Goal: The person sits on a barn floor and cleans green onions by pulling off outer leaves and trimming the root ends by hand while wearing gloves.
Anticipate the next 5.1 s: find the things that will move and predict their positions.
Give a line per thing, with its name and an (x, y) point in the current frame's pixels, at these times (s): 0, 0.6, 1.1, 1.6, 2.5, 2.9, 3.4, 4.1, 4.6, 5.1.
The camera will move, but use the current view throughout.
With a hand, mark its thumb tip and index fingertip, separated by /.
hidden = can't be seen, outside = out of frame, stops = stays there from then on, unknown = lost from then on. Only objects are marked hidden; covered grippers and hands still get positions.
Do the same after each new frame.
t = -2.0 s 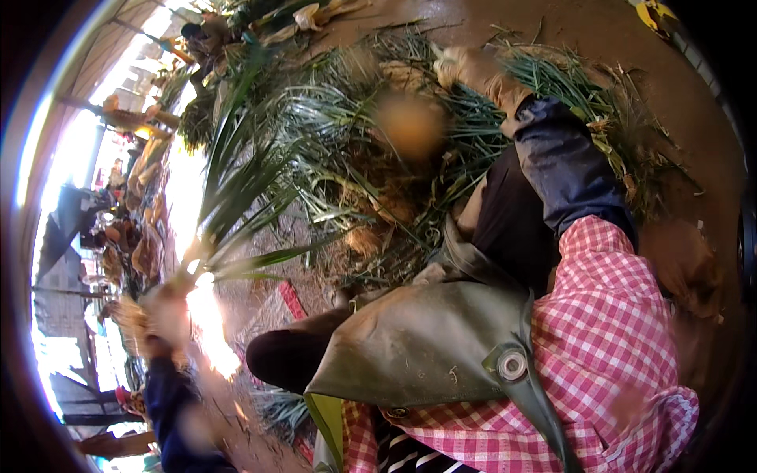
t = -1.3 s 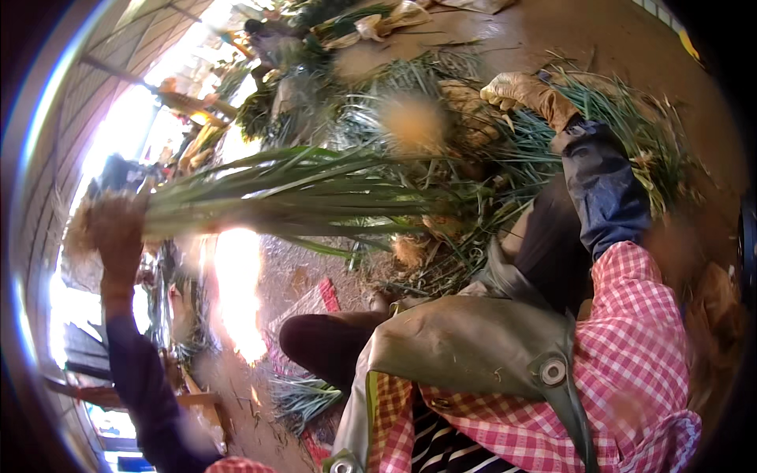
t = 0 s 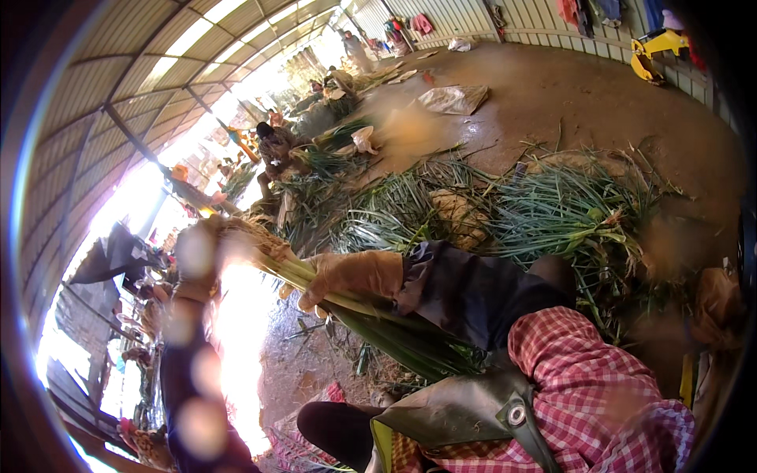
large bunch of cleaned green onions: (331, 296) (352, 259) (346, 271) (329, 285) (334, 282) (336, 272) (349, 281) (347, 292) (354, 279) (348, 278)
left hand: (216, 234)/(220, 214) (241, 248)/(252, 232) (229, 222)/(218, 209) (188, 224)/(185, 224) (237, 213)/(229, 211) (185, 231)/(185, 224) (200, 225)/(198, 224) (205, 274)/(206, 274) (228, 217)/(220, 197) (272, 217)/(258, 197)
right hand: (306, 302)/(296, 295) (315, 249)/(306, 249) (309, 272)/(306, 256) (297, 294)/(300, 259) (312, 285)/(312, 259) (316, 277)/(315, 252) (319, 281)/(320, 254) (324, 293)/(312, 292) (326, 268)/(317, 265) (302, 259)/(303, 246)

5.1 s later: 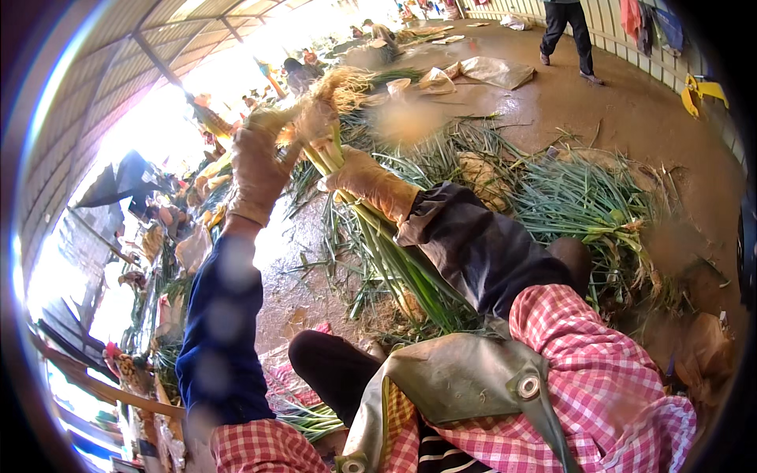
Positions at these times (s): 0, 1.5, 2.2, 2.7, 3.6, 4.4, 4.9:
large bunch of cleaned green onions: (364, 213) (369, 204) (355, 212) (297, 152) (357, 218) (343, 233) (169, 363)
left hand: (299, 137)/(288, 116) (308, 145)/(338, 109) (285, 177)/(291, 172) (223, 191)/(222, 180) (307, 239)/(303, 228) (307, 234)/(308, 232) (173, 346)/(170, 345)
right hand: (320, 186)/(322, 175) (341, 155)/(327, 162) (335, 214)/(333, 197) (388, 258)/(390, 253) (319, 339)/(319, 336) (315, 295)/(314, 302) (420, 266)/(417, 277)

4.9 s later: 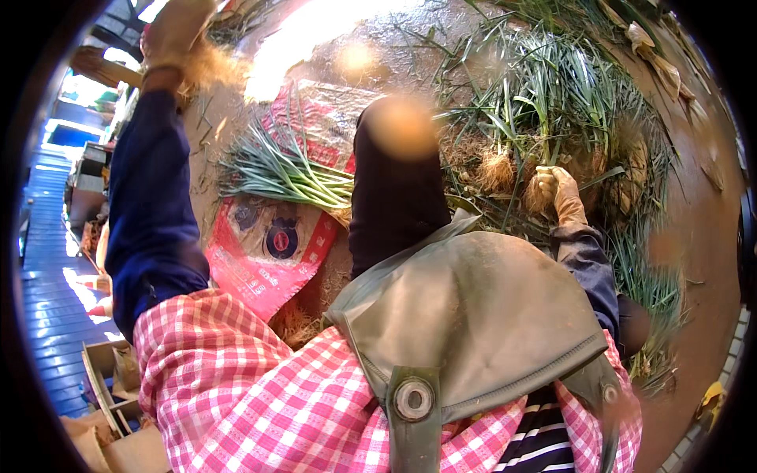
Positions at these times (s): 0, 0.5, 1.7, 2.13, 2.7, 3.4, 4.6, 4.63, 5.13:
large bunch of cleaned green onions: (201, 35) (276, 180) hidden (303, 130) stops
small bunch of green onions with roots: (544, 136) (544, 136) (620, 124) (560, 133) (554, 126) hidden (520, 109) (517, 108) (498, 115)
green onion with long thin leaves: hidden hidden hidden hidden hidden hidden (555, 121) (559, 122) (699, 216)
left hand: (224, 16)/(220, 15) (313, 182)/(318, 183) (468, 80)/(477, 74) (530, 162)/(533, 168) (535, 186)/(534, 188) (521, 169)/(524, 174) (527, 158)/(538, 167) (524, 158)/(536, 166) (503, 148)/(508, 157)
right hand: (551, 164)/(538, 167) (547, 196)/(538, 200) (602, 154)/(595, 154) (533, 153)/(527, 156) (538, 143)/(546, 145) (515, 162)/(517, 163) (543, 151)/(537, 155) (548, 152)/(541, 156) (686, 249)/(680, 247)

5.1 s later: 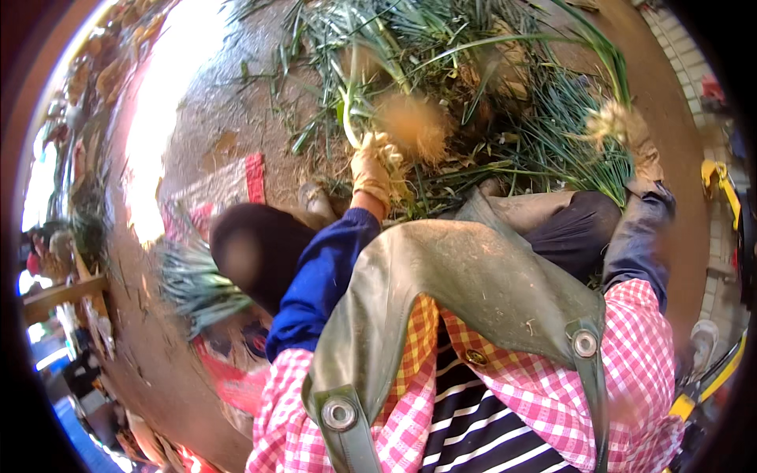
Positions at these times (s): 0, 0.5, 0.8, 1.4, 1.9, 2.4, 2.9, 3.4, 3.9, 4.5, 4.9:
small bunch of green onions with roots: (349, 112) (340, 48) (427, 99) (434, 62) (413, 105) (388, 100) (398, 95) (383, 104) (392, 104) (371, 100) (394, 101)
clump of muddy green onions: hidden hidden hidden hidden (457, 42) (454, 6) (458, 62) (442, 70) (464, 77) (435, 64) (429, 74)
left hand: (376, 133)/(386, 138) (367, 73)/(376, 82) (437, 141)/(441, 140) (455, 143)/(455, 135) (432, 156)/(437, 165) (406, 141)/(415, 149) (421, 126)/(423, 141) (413, 136)/(426, 137) (424, 140)/(433, 141) (407, 136)/(406, 123) (425, 141)/(426, 134)
right hand: (616, 110)/(607, 110) (532, 88)/(516, 72) (404, 108)/(391, 92) (403, 1)/outside (468, 66)/(485, 63) (469, 25)/(462, 25) (475, 80)/(473, 82) (469, 104)/(462, 109) (643, 199)/(648, 201) (427, 96)/(439, 92) (420, 95)/(421, 109)

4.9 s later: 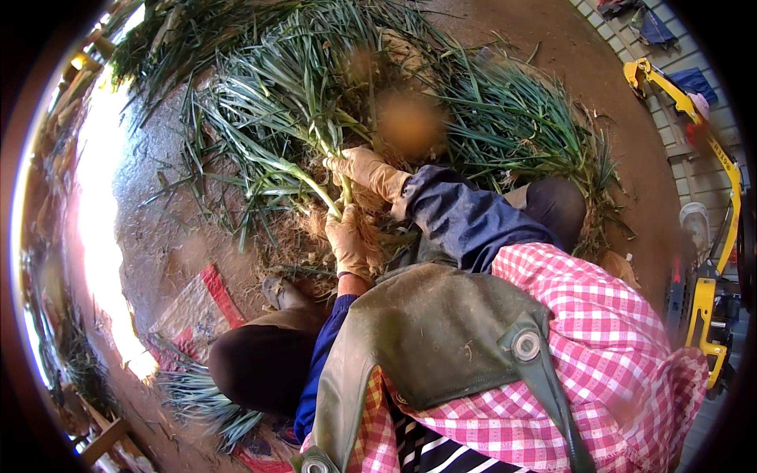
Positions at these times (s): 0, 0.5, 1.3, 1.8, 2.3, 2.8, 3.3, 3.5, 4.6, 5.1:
small bunch of green onions with roots: (305, 180) (290, 198) (288, 194) (290, 196) (302, 180) (317, 173) (314, 174) (305, 177) (308, 177) (302, 185)
clump of muddy green onions: (325, 140) (310, 159) (305, 156) (384, 122) (325, 152) (342, 147) (554, 76) hidden hidden hidden
single green onion stalk: hidden hidden hidden hidden hidden hidden hidden hidden (324, 144) (320, 165)
left hand: (352, 205)/(350, 196) (325, 208)/(330, 207) (323, 212)/(332, 205) (332, 203)/(335, 204) (355, 208)/(349, 206) (362, 205)/(359, 210) (347, 197)/(366, 202) (346, 202)/(363, 207) (356, 206)/(353, 197) (336, 209)/(341, 206)
right hand: (327, 161)/(334, 173) (343, 192)/(338, 199) (317, 165)/(313, 173) (390, 128)/(378, 129) (324, 178)/(327, 178) (344, 173)/(349, 177) (561, 98)/(559, 100) (535, 119)/(540, 117) (330, 158)/(339, 153) (388, 199)/(379, 211)

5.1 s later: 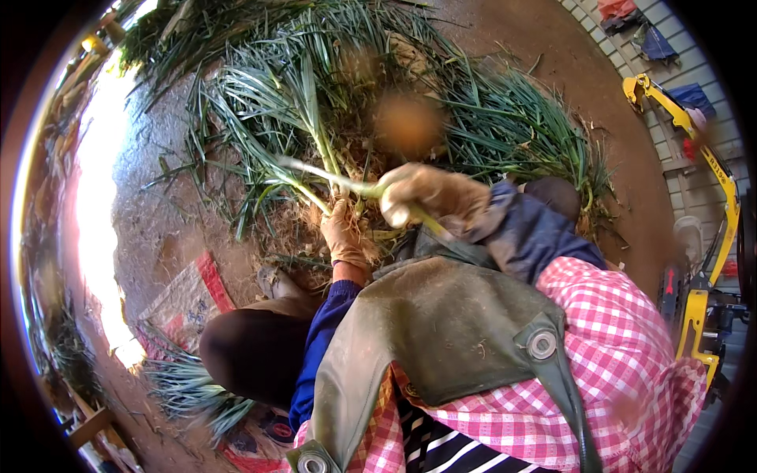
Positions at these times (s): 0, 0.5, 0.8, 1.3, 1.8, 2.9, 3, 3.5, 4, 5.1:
small bunch of green onions with roots: (310, 171) (319, 154) (313, 167) (299, 166) (313, 166) (327, 160) (317, 166) (323, 168) (322, 164) (318, 175)
single green onion stalk: (329, 154) (338, 148) (339, 152) (355, 107) (327, 152) (344, 148) (333, 153) (331, 152) (336, 155) (324, 170)
left hand: (341, 197)/(346, 195) (357, 201)/(363, 193) (346, 201)/(347, 199) (327, 193)/(345, 186) (332, 199)/(345, 194) (344, 197)/(356, 195) (350, 199)/(357, 196) (360, 199)/(361, 202) (357, 195)/(360, 188) (350, 206)/(353, 210)
right hand: (396, 184)/(385, 196) (385, 157)/(384, 162) (341, 184)/(345, 181) (387, 138)/(392, 137) (333, 164)/(328, 164) (445, 174)/(447, 166) (396, 160)/(401, 158) (334, 181)/(344, 183) (358, 170)/(347, 171) (401, 242)/(409, 232)

